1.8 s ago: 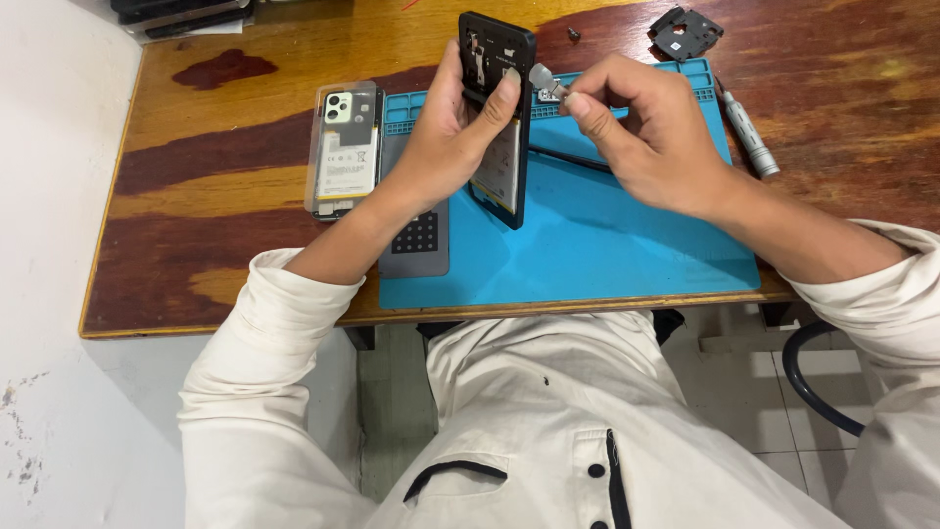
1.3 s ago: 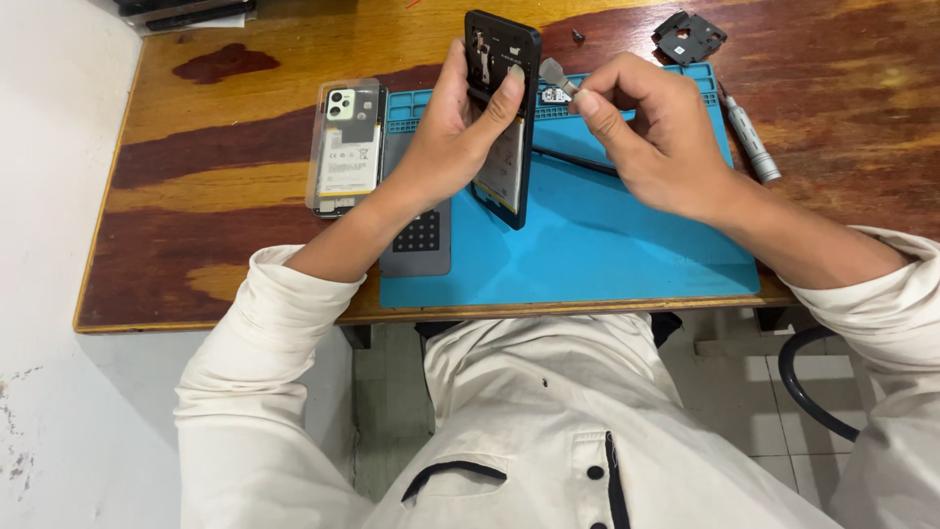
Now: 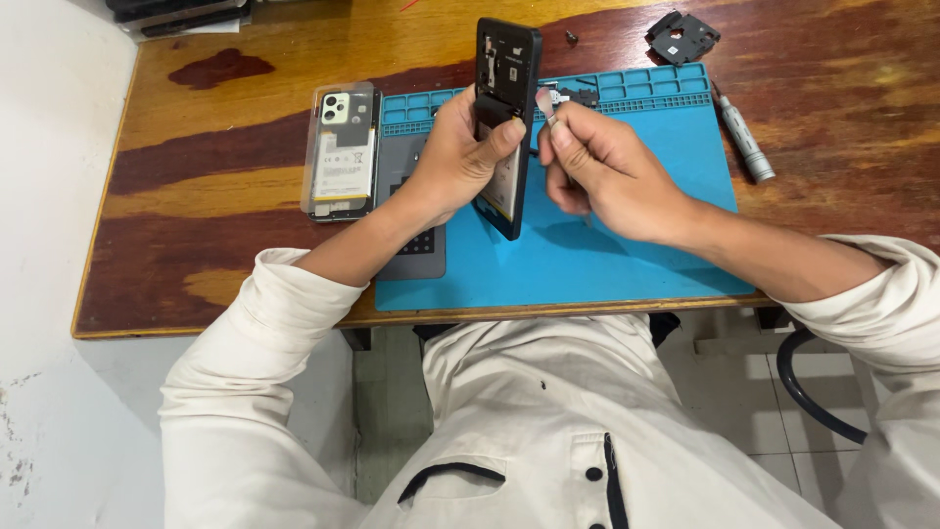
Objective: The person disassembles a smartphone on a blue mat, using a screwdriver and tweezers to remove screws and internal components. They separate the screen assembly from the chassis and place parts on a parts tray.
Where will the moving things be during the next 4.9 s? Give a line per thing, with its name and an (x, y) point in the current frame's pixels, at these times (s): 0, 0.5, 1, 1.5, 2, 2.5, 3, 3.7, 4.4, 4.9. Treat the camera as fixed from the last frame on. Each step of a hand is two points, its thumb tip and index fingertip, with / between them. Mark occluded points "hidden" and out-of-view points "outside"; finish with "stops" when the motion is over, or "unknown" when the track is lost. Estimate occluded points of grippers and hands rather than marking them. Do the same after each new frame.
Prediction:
smartphone body with white battery: (505, 134) (510, 131) (517, 130) (531, 118) (532, 118) (513, 101) (529, 64) (567, 31) (503, 86) (513, 107)
black phone midframe: (508, 112) (513, 110) (522, 107) (531, 95) (533, 94) (509, 79) (527, 45) (570, 17) (498, 61) (513, 80)
metal pry tool: (560, 129) (567, 113) (578, 128) (587, 86) (589, 101) (583, 151) (585, 148) (632, 110) (584, 149) (607, 108)
left hand: (519, 131)/(524, 110) (529, 131)/(528, 111) (528, 111)/(543, 91) (538, 103)/(555, 77) (535, 101)/(552, 79) (508, 80)/(523, 61) (532, 25)/(544, 29) outside (518, 62)/(536, 38) (533, 76)/(531, 52)
right hand: (557, 130)/(552, 163) (569, 116)/(571, 151) (535, 183)/(550, 123) (557, 246)/(563, 46) (561, 242)/(588, 130) (550, 228)/(612, 184) (546, 188)/(586, 195) (580, 111)/(619, 140) (539, 179)/(568, 142) (574, 134)/(588, 132)

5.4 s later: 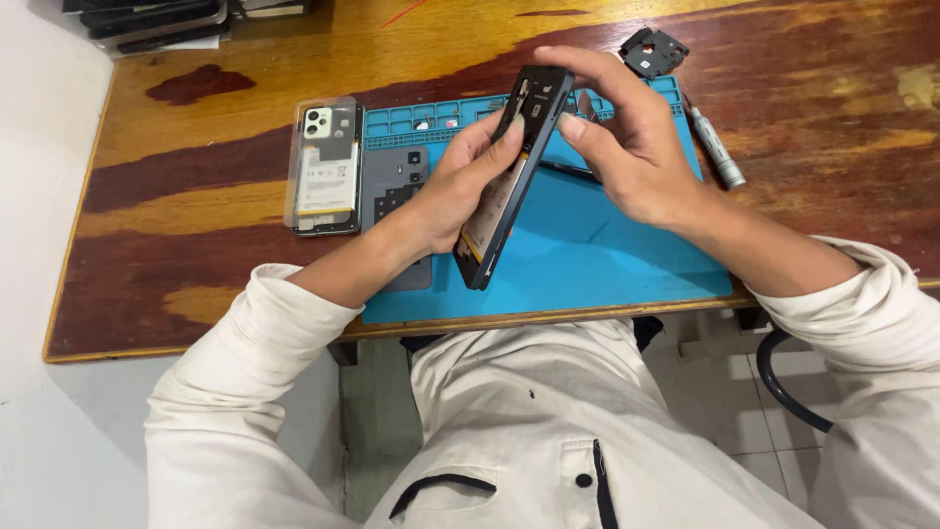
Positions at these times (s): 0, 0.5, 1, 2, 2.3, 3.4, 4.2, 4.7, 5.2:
smartphone body with white battery: (507, 182) (510, 187) (534, 200) (559, 201) (562, 203) (546, 171) (529, 150) stops
black phone midframe: (519, 162) (523, 166) (543, 179) (573, 180) (573, 181) (553, 151) (533, 131) (536, 135) (535, 140)
metal pry tool: (586, 107) (582, 111) (601, 104) (647, 86) (652, 85) (629, 91) (633, 68) stops
left hand: (519, 127)/(552, 121) (520, 130)/(548, 115) (544, 151)/(570, 119) (572, 152)/(607, 128) (573, 149)/(611, 137) (562, 158)/(557, 107) (556, 149)/(512, 112) (557, 153)/(516, 112) (557, 153)/(519, 120)
right hand: (566, 125)/(551, 58) (563, 126)/(543, 64) (598, 113)/(573, 81) (640, 111)/(621, 84) (642, 103)/(622, 78) (614, 113)/(589, 63) (595, 61)/(603, 58) (596, 65)/(601, 65) (597, 74)/(595, 70)

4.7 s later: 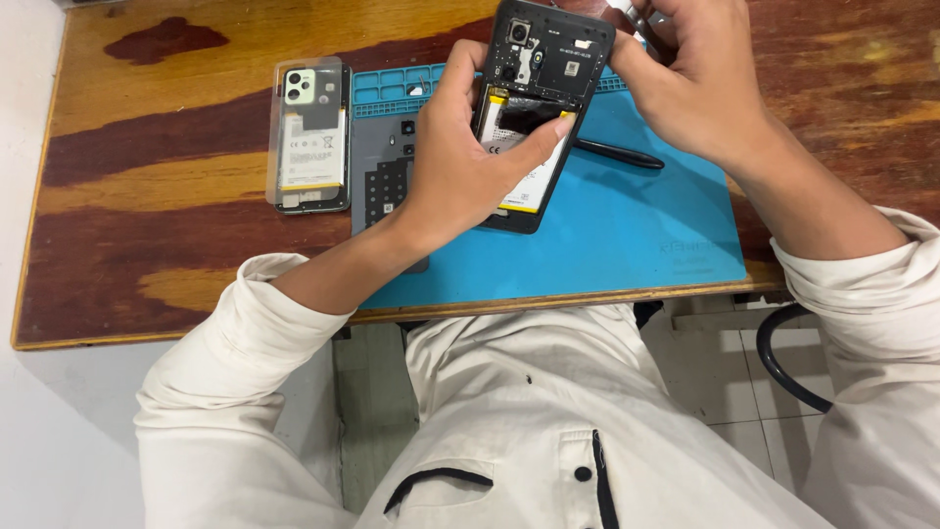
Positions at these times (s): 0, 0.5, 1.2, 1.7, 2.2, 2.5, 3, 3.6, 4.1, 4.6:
smartphone body with white battery: (536, 123) (536, 127) (499, 144) (520, 177) (528, 189) (544, 190) (526, 139) (514, 144) (484, 89) (481, 85)
black phone midframe: (540, 103) (540, 109) (509, 132) (536, 163) (544, 171) (559, 169) (530, 116) (513, 120) (485, 84) (484, 80)
metal pry tool: (646, 29) (643, 34) hidden hidden hidden hidden hidden hidden (592, 146) (587, 151)
left hand: (564, 123)/(520, 77) (564, 123)/(523, 87) (516, 73)/(543, 70) (535, 116)/(563, 114) (540, 139)/(569, 97) (557, 179)/(561, 90) (553, 121)/(541, 69) (448, 74)/(540, 83) (435, 23)/(449, 35) (431, 12)/(452, 48)
right hand: (608, 24)/(614, 24) (609, 35)/(607, 30) (566, 112)/(542, 61) (591, 100)/(553, 51) (609, 100)/(560, 87) (621, 106)/(572, 108) (592, 33)/(571, 27) (565, 70)/(571, 64) (556, 176)/(533, 128) (566, 175)/(535, 126)

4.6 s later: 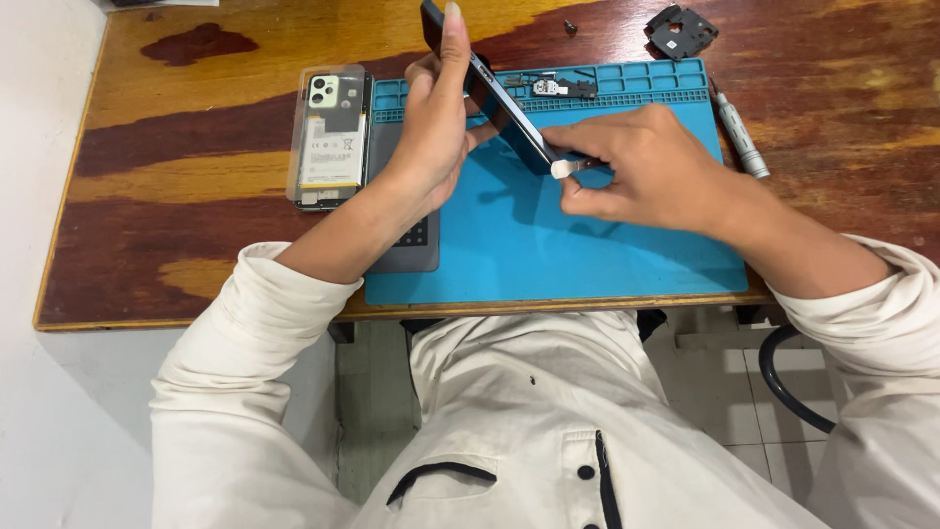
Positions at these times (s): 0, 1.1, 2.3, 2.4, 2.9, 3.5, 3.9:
smartphone body with white battery: (495, 97) (518, 103) hidden hidden hidden (393, 42) (476, 111)
black phone midframe: (498, 91) (543, 105) (572, 102) (522, 186) (391, 198) stops
metal pry tool: (595, 163) (615, 158) (623, 133) (558, 150) (349, 152) (532, 130) (618, 120)
left hand: (450, 26)/(468, 61) (550, 109)/(501, 46) unknown
right hand: (573, 186)/(545, 137) (563, 159)/(565, 129) (561, 131)/(564, 132) (526, 181)/(541, 191) (323, 176)/(341, 180) (590, 147)/(564, 127) (585, 141)/(606, 107)

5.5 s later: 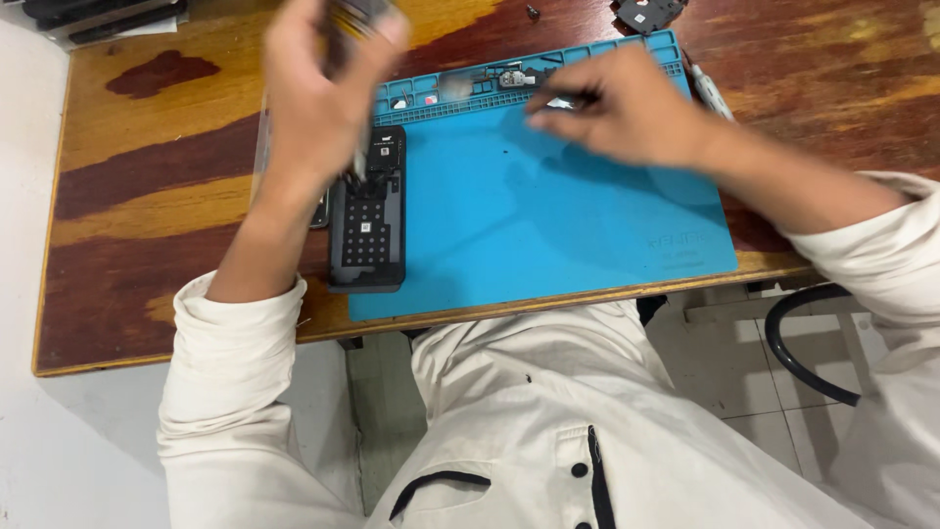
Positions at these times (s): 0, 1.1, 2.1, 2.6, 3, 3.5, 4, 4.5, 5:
smartphone body with white battery: (350, 66) (490, 145) (506, 192) (509, 182) (507, 183) (495, 183) stops
black cleaning brush: (543, 93) outside (606, 131) (609, 135) (599, 114) (601, 109) (599, 123) (612, 96) (606, 103)
left hand: (390, 45)/(375, 20) (520, 190)/(503, 82) (510, 259)/(513, 134) (512, 231)/(521, 144) (504, 232)/(515, 146) (494, 229)/(500, 146) (495, 229)/(501, 146) (492, 231)/(501, 149) (495, 231)/(506, 142)
right hand: (538, 128)/(537, 110) outside (608, 90)/(619, 82) (614, 97)/(630, 94) (619, 91)/(630, 84) (609, 85)/(635, 81) (602, 83)/(607, 74) (621, 69)/(637, 62) (613, 73)/(626, 61)

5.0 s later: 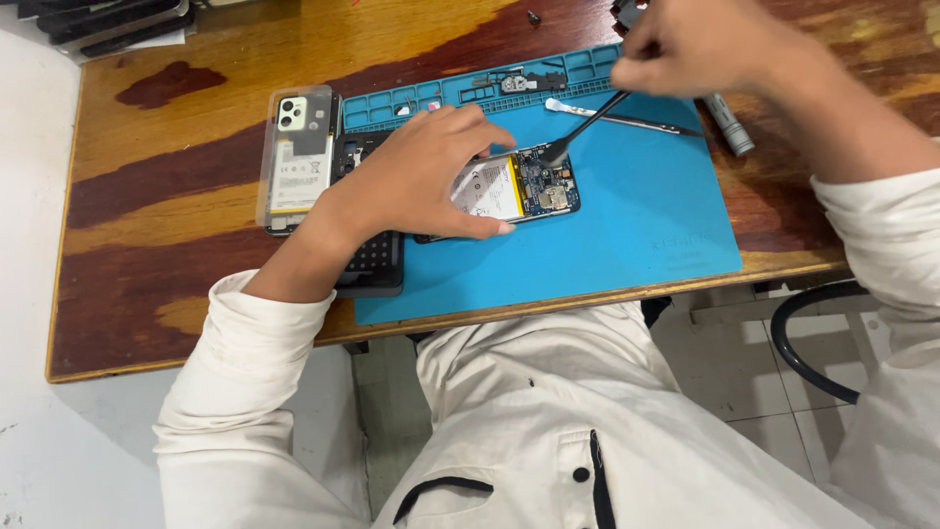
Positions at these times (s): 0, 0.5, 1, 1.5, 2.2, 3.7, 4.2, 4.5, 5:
black cleaning brush: (608, 106) (615, 93) (612, 125) (597, 151) (585, 129) (581, 116) (581, 142) (589, 120) (599, 147)
left hand: (499, 235)/(509, 147) (531, 257)/(548, 160) (524, 247)/(546, 160) (519, 239)/(535, 159) (521, 237)/(523, 151) (518, 229)/(457, 205) (521, 240)/(464, 211) (523, 251)/(471, 206) (518, 261)/(484, 203)
right hand: (614, 76)/(627, 64) (631, 59)/(666, 54) (623, 90)/(656, 83) (604, 113)/(637, 105) (596, 96)/(632, 92) (590, 87)/(628, 83) (590, 110)/(618, 102) (600, 93)/(624, 85) (608, 113)/(636, 101)

